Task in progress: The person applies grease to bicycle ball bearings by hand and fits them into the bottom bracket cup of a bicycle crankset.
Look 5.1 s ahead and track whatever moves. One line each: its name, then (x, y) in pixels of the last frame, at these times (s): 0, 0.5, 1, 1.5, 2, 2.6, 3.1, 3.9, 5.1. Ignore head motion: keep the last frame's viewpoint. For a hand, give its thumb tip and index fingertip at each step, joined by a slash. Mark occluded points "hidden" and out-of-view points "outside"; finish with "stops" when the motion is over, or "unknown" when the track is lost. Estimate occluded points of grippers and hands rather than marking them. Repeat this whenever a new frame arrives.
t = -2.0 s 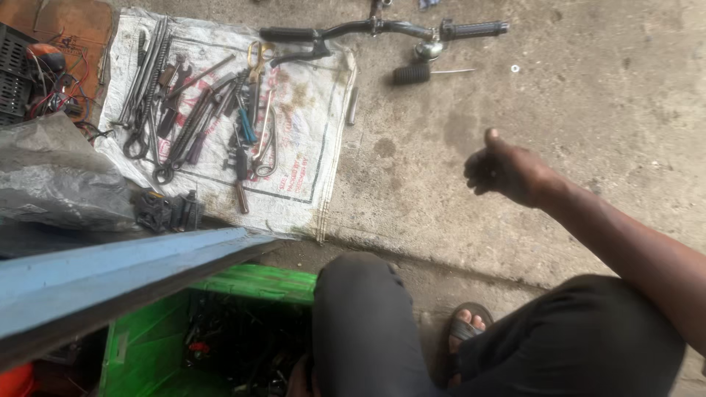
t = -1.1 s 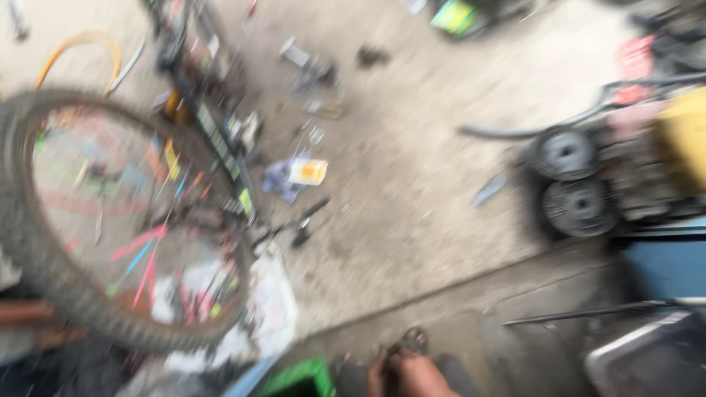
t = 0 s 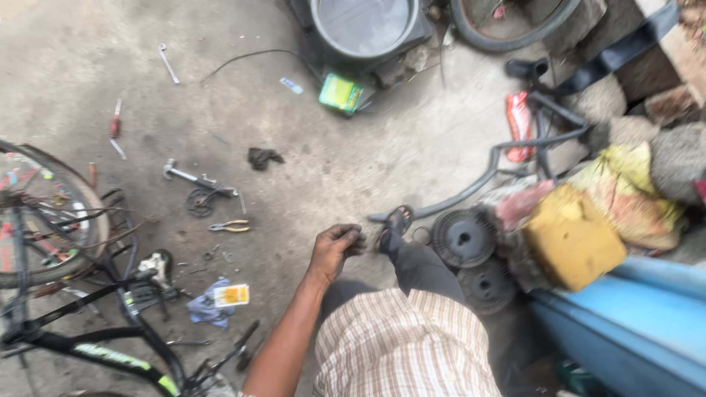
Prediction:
small steel ball bearings: hidden hidden hidden hidden (399, 71) (400, 66) (401, 64) (402, 63) (409, 58)
left hand: (356, 231)/(361, 227) (418, 157)/(423, 151) (440, 65)/(444, 65) (413, 49)/(416, 50) (395, 67)/(397, 66) (396, 63)/(398, 62) (397, 61)/(399, 59) (398, 59)/(400, 58) (404, 55)/(407, 53)
right hand: (496, 297)/(496, 296) (631, 112)/(626, 112) (556, 76)/(555, 80) (469, 9)/(470, 7) (456, 22)/(448, 18) (456, 19)/(452, 18) (449, 14)/(447, 16) (445, 24)/(440, 21) (450, 30)/(451, 33)

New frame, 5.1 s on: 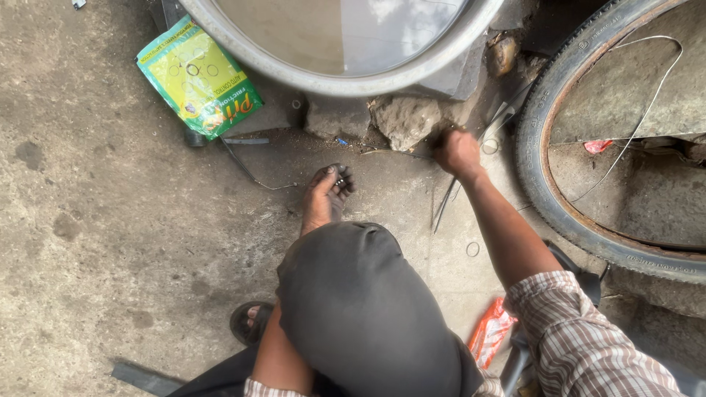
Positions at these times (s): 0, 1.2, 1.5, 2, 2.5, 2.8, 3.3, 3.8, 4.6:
small steel ball bearings: (341, 183) (344, 200) (346, 198) (346, 198) (361, 182) (362, 181) (359, 180) (364, 196) (359, 187)
left hand: (334, 170)/(342, 170) (339, 183)/(347, 185) (343, 182)/(349, 183) (343, 182)/(349, 183) (326, 170)/(363, 161) (324, 168)/(363, 159) (328, 166)/(363, 159) (352, 179)/(366, 184) (346, 172)/(360, 176)
right hand: (448, 147)/(445, 150) (459, 145)/(456, 127) (458, 136)/(451, 120) (456, 134)/(454, 131) (436, 149)/(433, 144) (436, 142)/(435, 141) (457, 158)/(449, 154) (436, 149)/(425, 137) (448, 146)/(438, 130)

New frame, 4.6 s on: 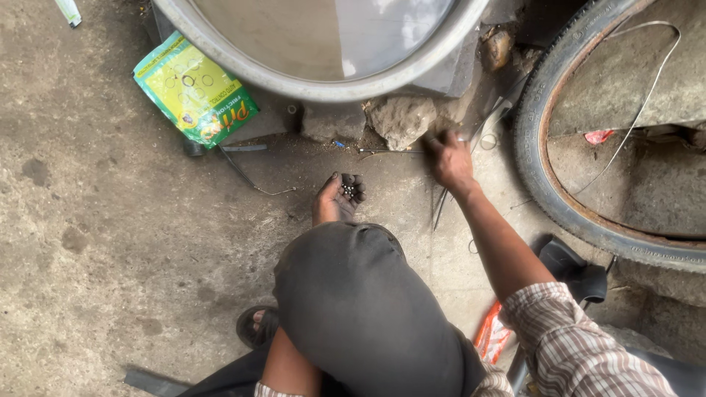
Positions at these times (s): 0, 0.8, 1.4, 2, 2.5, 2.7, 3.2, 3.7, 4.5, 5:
right hand: (437, 146)/(427, 130) (454, 140)/(452, 125) (461, 130)/(458, 126) (459, 139)/(451, 121) (479, 137)/(471, 128) (456, 133)/(453, 126) (455, 127)/(452, 119) (463, 130)/(456, 118) (466, 128)/(458, 122) (461, 130)/(454, 131)

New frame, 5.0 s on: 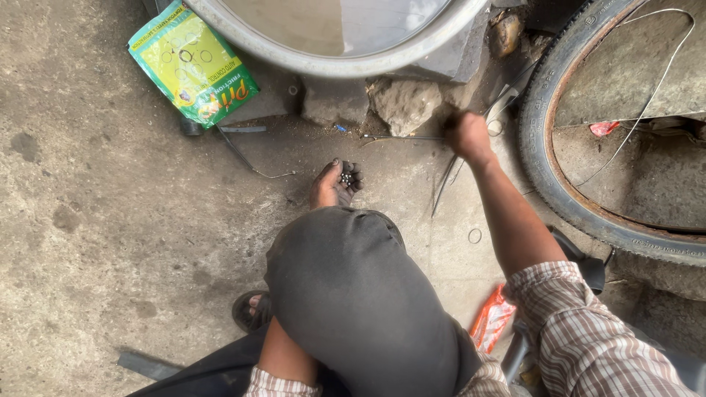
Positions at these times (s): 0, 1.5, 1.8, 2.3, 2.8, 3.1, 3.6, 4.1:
small steel ball bearings: (345, 179) (384, 153) hidden hidden hidden hidden (194, 201) (240, 191)
left hand: (336, 163)/(348, 167) (375, 135)/(388, 134) (346, 138)/(353, 132) (178, 207)/(180, 202) (185, 193)/(188, 187) (182, 194)/(185, 187) (181, 189)/(187, 183) (216, 178)/(237, 171)
right hand: (458, 124)/(451, 126) (422, 139)/(414, 131) (402, 139)/(397, 132) (295, 168)/(274, 148) (285, 162)/(267, 150) (292, 160)/(267, 147) (281, 150)/(265, 147) (301, 178)/(298, 174)

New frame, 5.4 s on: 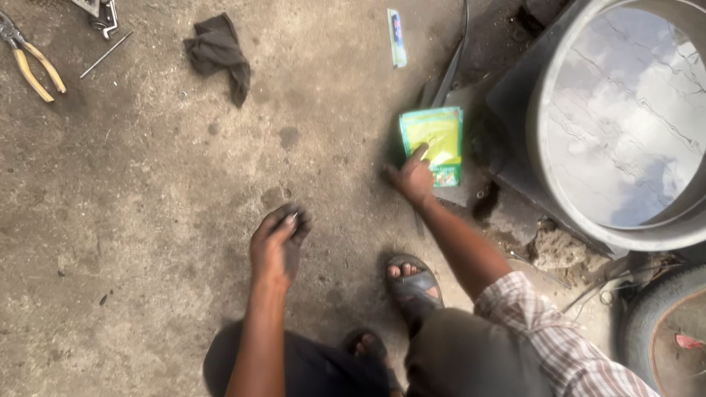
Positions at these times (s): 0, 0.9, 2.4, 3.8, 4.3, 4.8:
small steel ball bearings: hidden (319, 192) (269, 214) hidden hidden hidden
green and yellow plastic packet: (432, 146) (478, 232) (515, 256) stops
left hand: (291, 221)/(294, 207) (315, 196)/(317, 182) (264, 220)/(263, 206) (302, 127)/(301, 113) (429, 24)/(432, 19) outside
right hand: (391, 168)/(428, 145) (485, 261)/(486, 251) (506, 233)/(516, 221) (432, 190)/(428, 187) (403, 179)/(402, 180) (457, 174)/(440, 171)

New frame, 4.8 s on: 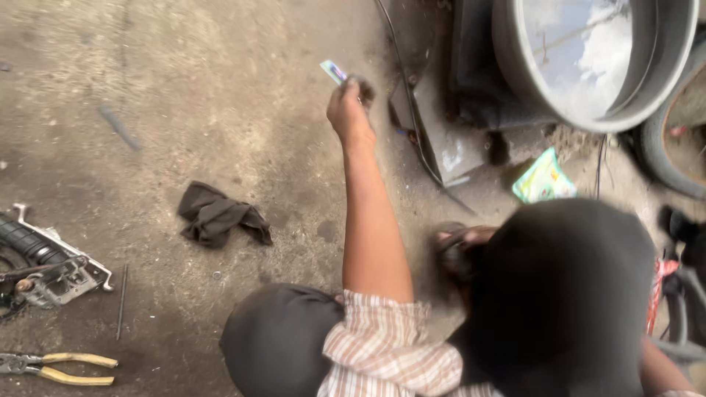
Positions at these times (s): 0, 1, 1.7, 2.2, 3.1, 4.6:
small steel ball bearings: hidden (212, 239) (260, 168) (208, 221) outside hidden
left hand: (350, 83)/(356, 77) (183, 241)/(197, 227) (236, 168)/(245, 155) (208, 171)/(241, 165) outside outside
right hand: (477, 242)/(460, 241) (446, 34)/(443, 33) (329, 73)/(329, 75) (229, 142)/(218, 162) outside outside

